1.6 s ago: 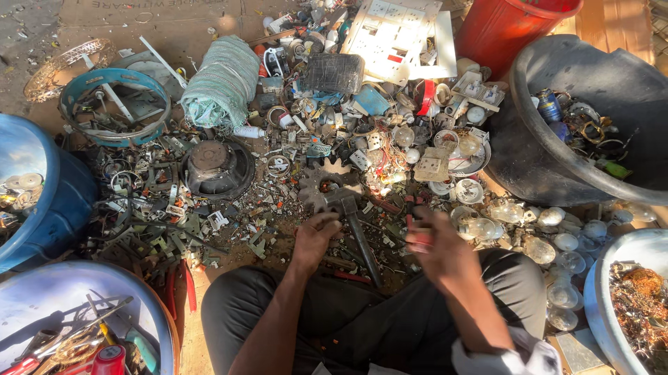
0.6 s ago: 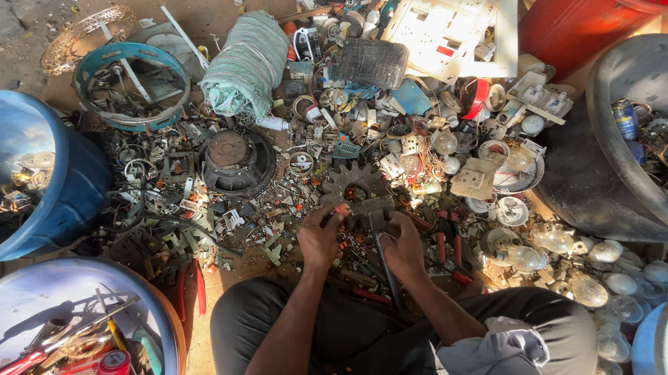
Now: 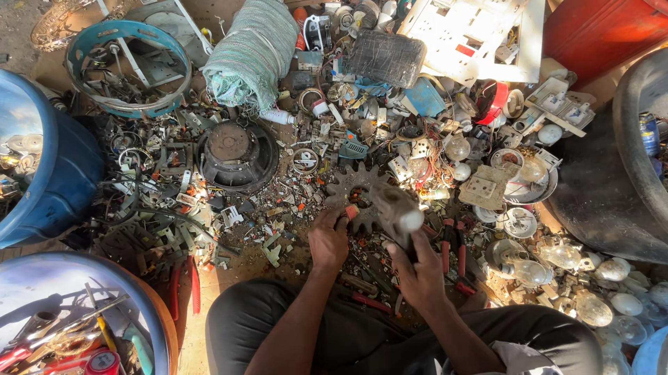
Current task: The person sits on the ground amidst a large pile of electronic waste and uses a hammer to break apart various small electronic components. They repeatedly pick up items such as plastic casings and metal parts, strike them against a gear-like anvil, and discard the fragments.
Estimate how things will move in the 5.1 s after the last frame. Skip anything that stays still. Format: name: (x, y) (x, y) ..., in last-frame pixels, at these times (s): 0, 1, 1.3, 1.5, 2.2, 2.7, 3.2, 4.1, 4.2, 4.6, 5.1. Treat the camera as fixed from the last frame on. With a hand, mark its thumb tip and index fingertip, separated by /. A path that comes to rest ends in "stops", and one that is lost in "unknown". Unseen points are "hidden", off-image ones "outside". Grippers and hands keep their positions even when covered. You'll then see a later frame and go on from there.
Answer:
metal hammer: (401, 227) (390, 223) (390, 218) (375, 223) (395, 221) (400, 223) (421, 218) (504, 267) (500, 271) (430, 269) (363, 228)
small red plastic component: (352, 211) (349, 209) (348, 212) (343, 214) (349, 213) (349, 216) (391, 224) (417, 245) (420, 247) (354, 221) (337, 216)
left hand: (342, 219)/(341, 208) (340, 218)/(339, 208) (341, 219)/(340, 208) (340, 221)/(340, 207) (340, 220)/(341, 211) (340, 221)/(340, 212) (340, 217)/(336, 209) (413, 254)/(407, 240) (394, 245)/(386, 230) (337, 222)/(333, 215) (333, 223)/(332, 217)
right hand: (391, 245)/(394, 229) (383, 240)/(391, 221) (385, 240)/(391, 218) (377, 240)/(383, 223) (388, 245)/(393, 232) (389, 241)/(395, 228) (411, 238)/(411, 221) (467, 259)/(462, 256) (459, 263)/(454, 262) (406, 274)/(406, 275) (370, 245)/(376, 231)

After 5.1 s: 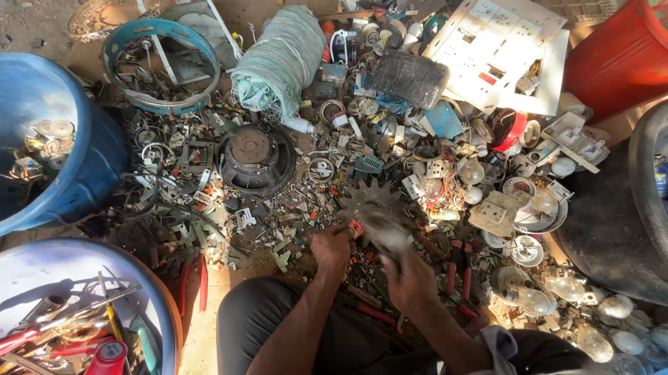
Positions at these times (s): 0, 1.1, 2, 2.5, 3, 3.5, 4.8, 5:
metal hammer: (388, 242) (382, 237) (411, 262) (411, 262) (411, 262) (401, 274) (402, 242) (480, 313)
small red plastic component: (356, 227) (351, 219) (420, 264) (380, 230) (373, 235) (360, 233) (362, 223) (360, 226)
left hand: (348, 233)/(346, 226) (351, 226)/(347, 223) (401, 267)/(409, 254) (367, 230)/(365, 224) (362, 230)/(363, 226) (351, 230)/(349, 227) stops
right hand: (387, 258)/(393, 245) (383, 251)/(388, 239) (424, 244)/(406, 242) (405, 262)/(395, 252) outside (386, 263)/(385, 265) (400, 258)/(413, 233) (419, 277)/(422, 262)

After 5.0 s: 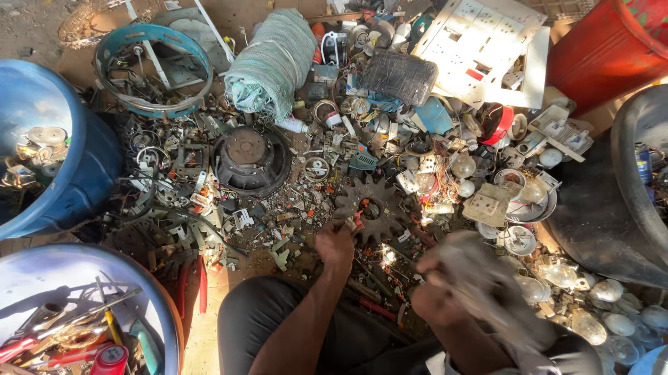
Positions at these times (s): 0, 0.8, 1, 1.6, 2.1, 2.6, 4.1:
metal hammer: (482, 286) (397, 231) (534, 284) (550, 276) (442, 224) (389, 233) (401, 254)
small red plastic component: (358, 221) (360, 218) (357, 220) (356, 224) (357, 220) (355, 221) (392, 274)
left hand: (348, 224)/(347, 222) (345, 224)/(344, 219) (345, 225)/(342, 222) (345, 227)/(343, 223) (344, 225)/(344, 222) (346, 225)/(346, 222) (389, 272)/(393, 274)
right hand: (418, 267)/(420, 252) (389, 250)/(399, 233) (448, 268)/(442, 258) (461, 271)/(442, 257) (421, 253)/(431, 238) (389, 255)/(402, 234) (393, 279)/(386, 281)

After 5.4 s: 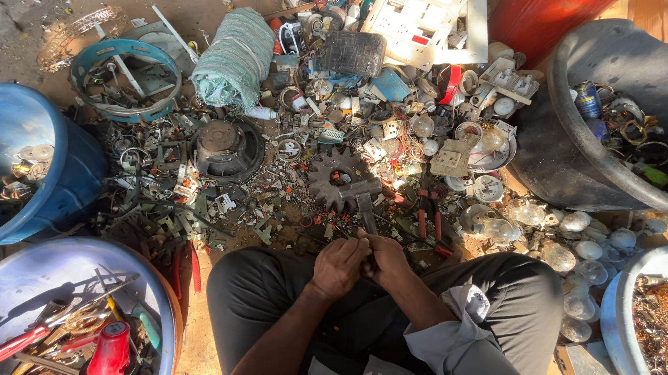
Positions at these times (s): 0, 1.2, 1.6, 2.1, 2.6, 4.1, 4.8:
small red plastic component: hidden (346, 241) (345, 239) (353, 221) (348, 229) hidden hidden
left hand: (361, 255)/(364, 237) (334, 226)/(344, 227) (334, 224)/(346, 229) (341, 226)/(343, 219) (349, 242)/(343, 233) (316, 215)/(313, 209) (330, 223)/(325, 230)
right hand: (363, 229)/(366, 247) (352, 224)/(349, 243) (353, 228)/(348, 245) (354, 216)/(360, 233) (348, 218)/(356, 237) (515, 165)/(504, 166) (377, 228)/(380, 223)

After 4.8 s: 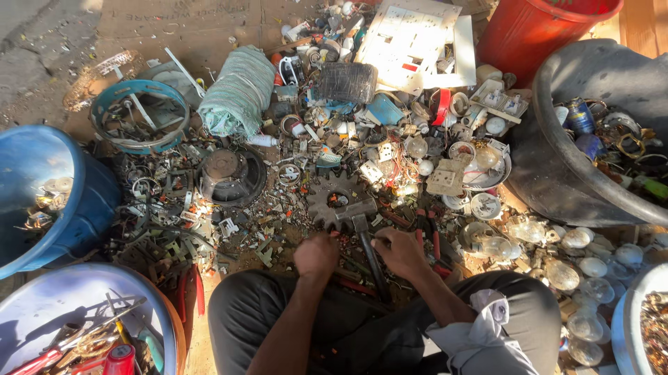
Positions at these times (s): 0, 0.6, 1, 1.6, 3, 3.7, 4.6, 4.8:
metal hammer: (363, 231) (364, 230) (362, 231) (371, 207) (363, 213) stops
small dark electrical component: hidden hidden (307, 186) (323, 212) (348, 212) (336, 212) (318, 210) (314, 209)
left hand: (329, 238)/(325, 245) (312, 171)/(304, 180) (309, 188)/(303, 186) (321, 211)/(321, 204) (337, 220)/(343, 211) (336, 212)/(340, 208) (284, 197)/(284, 196) (312, 204)/(313, 201)
right hand: (373, 242)/(377, 237) (364, 252)/(374, 240) (363, 254)/(372, 245) (368, 230)/(376, 212) (366, 224)/(369, 210) (370, 221)/(367, 224) (437, 215)/(432, 208) unknown

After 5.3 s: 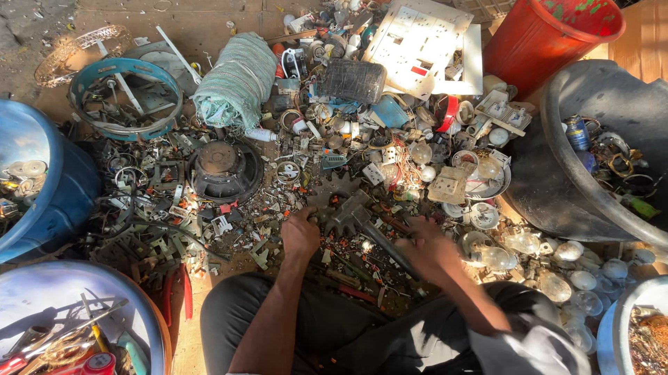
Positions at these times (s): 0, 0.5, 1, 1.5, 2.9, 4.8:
metal hammer: (368, 227) (365, 217) (358, 216) (358, 218) (371, 274) (369, 274)
left hand: (312, 220)/(312, 210) (315, 222)/(321, 209) (321, 221)/(319, 212) (315, 224)/(318, 219) (295, 202)/(296, 200) (325, 229)/(320, 221)
right hand: (404, 243)/(410, 220) (366, 230)/(365, 245) (360, 228)/(363, 247) (356, 229)/(361, 247) (365, 295)/(378, 275) (487, 152)/(479, 146)

